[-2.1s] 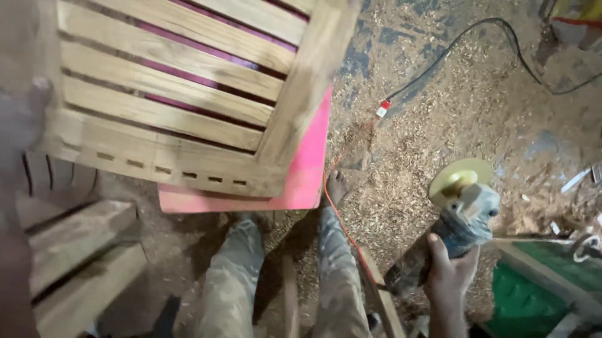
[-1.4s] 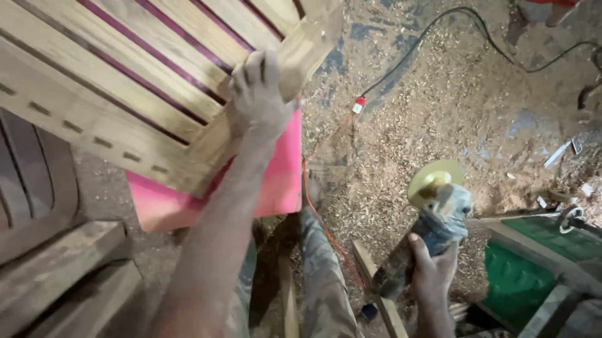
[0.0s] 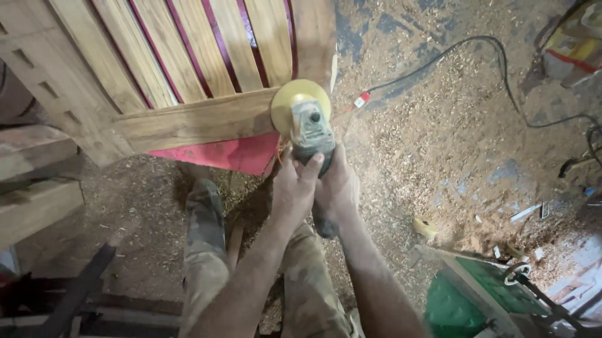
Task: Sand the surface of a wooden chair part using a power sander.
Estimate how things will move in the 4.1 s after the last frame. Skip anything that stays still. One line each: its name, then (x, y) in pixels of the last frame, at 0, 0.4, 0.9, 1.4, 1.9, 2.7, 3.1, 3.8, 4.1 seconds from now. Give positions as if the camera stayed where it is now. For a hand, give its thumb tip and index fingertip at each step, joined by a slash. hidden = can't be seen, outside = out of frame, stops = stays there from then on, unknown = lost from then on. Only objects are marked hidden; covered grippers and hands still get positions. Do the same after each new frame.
power sander with yellow disc: (311, 144) (313, 188) (147, 181) (118, 181) (129, 194) (146, 195) (312, 161) (318, 175) (305, 137)
left hand: (320, 157)/(303, 144) (315, 208)/(308, 199) (154, 199)/(164, 193) (121, 196)/(137, 194) (140, 214)/(149, 211) (149, 215)/(165, 211) (308, 179)/(301, 177) (320, 192)/(305, 181) (308, 156)/(295, 146)
right hand: (298, 165)/(326, 152) (293, 209)/(319, 198) (130, 208)/(159, 174) (91, 207)/(132, 175) (97, 227)/(136, 195) (138, 226)/(170, 191) (293, 180)/(318, 166) (302, 198)/(327, 190) (292, 165)/(321, 152)

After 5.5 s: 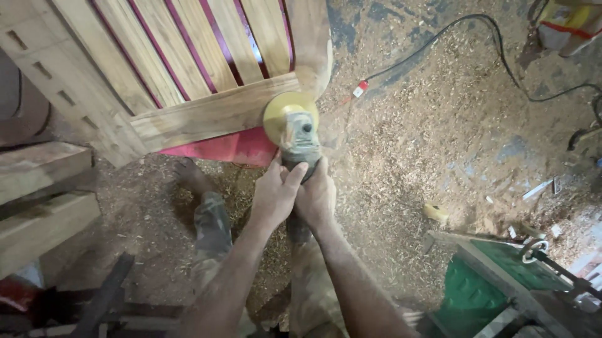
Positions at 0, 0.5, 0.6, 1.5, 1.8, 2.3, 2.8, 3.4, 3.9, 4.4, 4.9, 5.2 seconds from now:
power sander with yellow disc: (300, 147) (306, 115) (282, 122) (126, 159) (176, 149) (256, 134) (317, 121) (168, 135) (99, 170) (216, 143) (298, 124) (307, 119)
left hand: (300, 169)/(283, 154) (304, 136)/(287, 128) (283, 141)/(269, 139) (127, 180)/(144, 177) (190, 169)/(196, 165) (263, 154)/(253, 146) (318, 140)/(306, 146) (171, 159)/(168, 159) (106, 190)/(114, 182) (226, 164)/(223, 155) (303, 142)/(293, 142) (306, 139)/(288, 140)
right hand: (283, 172)/(310, 161) (287, 139)/(317, 128) (266, 144)/(300, 128) (135, 181)/(152, 148) (167, 177)/(194, 141) (244, 159)/(272, 130) (301, 142)/(328, 132) (140, 164)/(186, 141) (114, 187)/(133, 155) (212, 168)/(237, 135) (286, 148)/(315, 128) (286, 139)/(319, 128)

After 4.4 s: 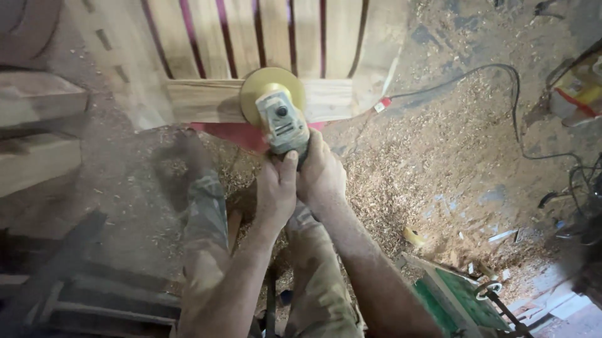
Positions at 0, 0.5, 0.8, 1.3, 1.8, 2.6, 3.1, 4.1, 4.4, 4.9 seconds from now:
power sander with yellow disc: (286, 132) (364, 132) (373, 130) (263, 114) (169, 125) (332, 146) (406, 153) (245, 122) (134, 115) (285, 194)
left hand: (293, 155)/(284, 145) (370, 152)/(351, 147) (371, 149)/(347, 144) (255, 136)/(241, 128) (176, 149)/(184, 134) (338, 167)/(324, 148) (410, 175)/(392, 166) (244, 147)/(229, 141) (133, 151)/(139, 143) outside
right hand: (279, 157)/(308, 130) (349, 153)/(377, 139) (351, 144)/(379, 141) (235, 135)/(276, 134) (182, 149)/(211, 130) (324, 170)/(351, 143) (390, 173)/(414, 170) (226, 148)/(263, 134) (120, 148)/(162, 127) (263, 221)/(302, 199)

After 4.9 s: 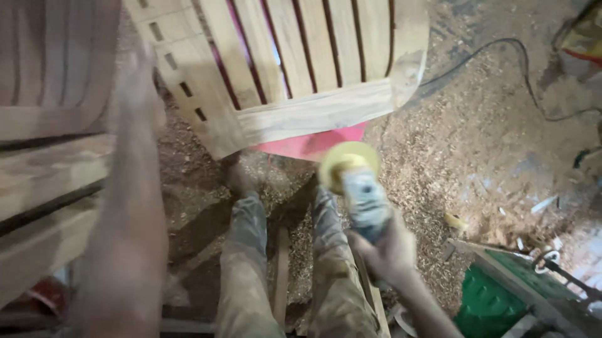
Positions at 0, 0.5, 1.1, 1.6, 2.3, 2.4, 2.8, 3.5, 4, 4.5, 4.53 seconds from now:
power sander with yellow disc: (365, 207) (469, 223) (523, 232) (485, 216) (358, 137) (343, 134) (291, 114) (361, 127) (410, 147) (466, 174) (469, 175)
slatted wooden chair seat: (287, 52) (276, 62) (391, 48) (376, 63) stops
left hand: (151, 51)/(149, 61) (204, 133)/(204, 131) (410, 141)/(399, 105) (434, 206)/(418, 186) (361, 157)/(344, 156) (348, 154)/(331, 152) (299, 135)/(290, 132) (366, 148)/(347, 135) (413, 166)/(398, 152) (470, 186)/(448, 191) (473, 187)/(448, 193)
right hand: (351, 235)/(380, 209) (450, 236)/(471, 221) (507, 243)/(516, 231) (469, 229)/(482, 224) (343, 157)/(368, 148) (329, 153)/(355, 146) (289, 134)/(308, 125) (357, 149)/(377, 133) (407, 165)/(425, 152) (449, 182)/(460, 184) (451, 182)/(461, 185)

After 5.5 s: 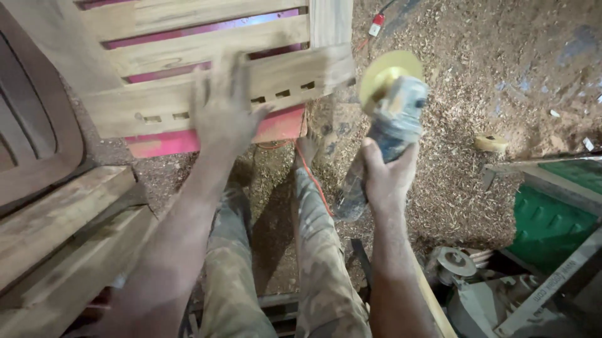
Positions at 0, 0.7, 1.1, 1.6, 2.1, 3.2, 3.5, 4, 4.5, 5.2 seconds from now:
power sander with yellow disc: (393, 125) (264, 107) (144, 132) (240, 124) (347, 105) (143, 153) (239, 134) (330, 117) (354, 128) (315, 130)
left hand: (274, 107)/(242, 56) (272, 130)/(272, 137) (158, 153)/(172, 150) (246, 142)/(250, 138) (350, 127)/(340, 150) (148, 173)/(155, 158) (246, 153)/(249, 140) (343, 135)/(325, 125) (361, 150)/(349, 153) (315, 156)/(300, 156)
right hand: (369, 142)/(398, 133) (254, 137)/(290, 122) (148, 154)/(175, 132) (238, 150)/(263, 131) (326, 132)/(351, 118) (154, 179)/(173, 151) (242, 165)/(263, 135) (329, 147)/(353, 124) (344, 156)/(362, 144) (297, 155)/(330, 144)

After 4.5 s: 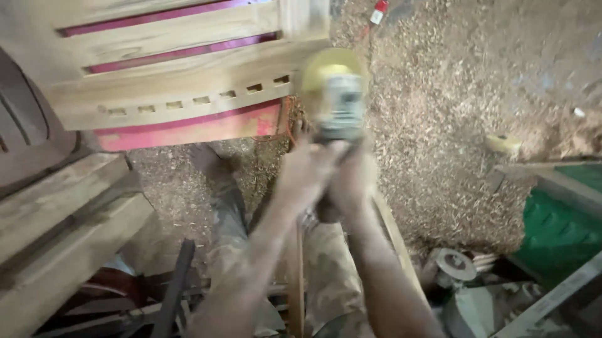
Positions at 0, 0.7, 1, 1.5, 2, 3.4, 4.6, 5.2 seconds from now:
power sander with yellow disc: (339, 119) (297, 119) (285, 119) (241, 125) (162, 134) (102, 146) (301, 123) (482, 134)
slatted wooden chair seat: (169, 39) (169, 39) (169, 39) (169, 39) (169, 39) (169, 39) (169, 39) outside
left hand: (341, 143)/(333, 146) (293, 147)/(282, 146) (287, 144)/(273, 146) (244, 151)/(234, 147) (170, 160)/(168, 161) (101, 165)/(130, 160) (314, 145)/(294, 131) outside
right hand: (328, 149)/(348, 137) (275, 145)/(314, 134) (263, 145)/(305, 129) (219, 156)/(264, 132) (142, 166)/(190, 138) (101, 175)/(120, 142) (295, 151)/(316, 117) (457, 150)/(489, 149)

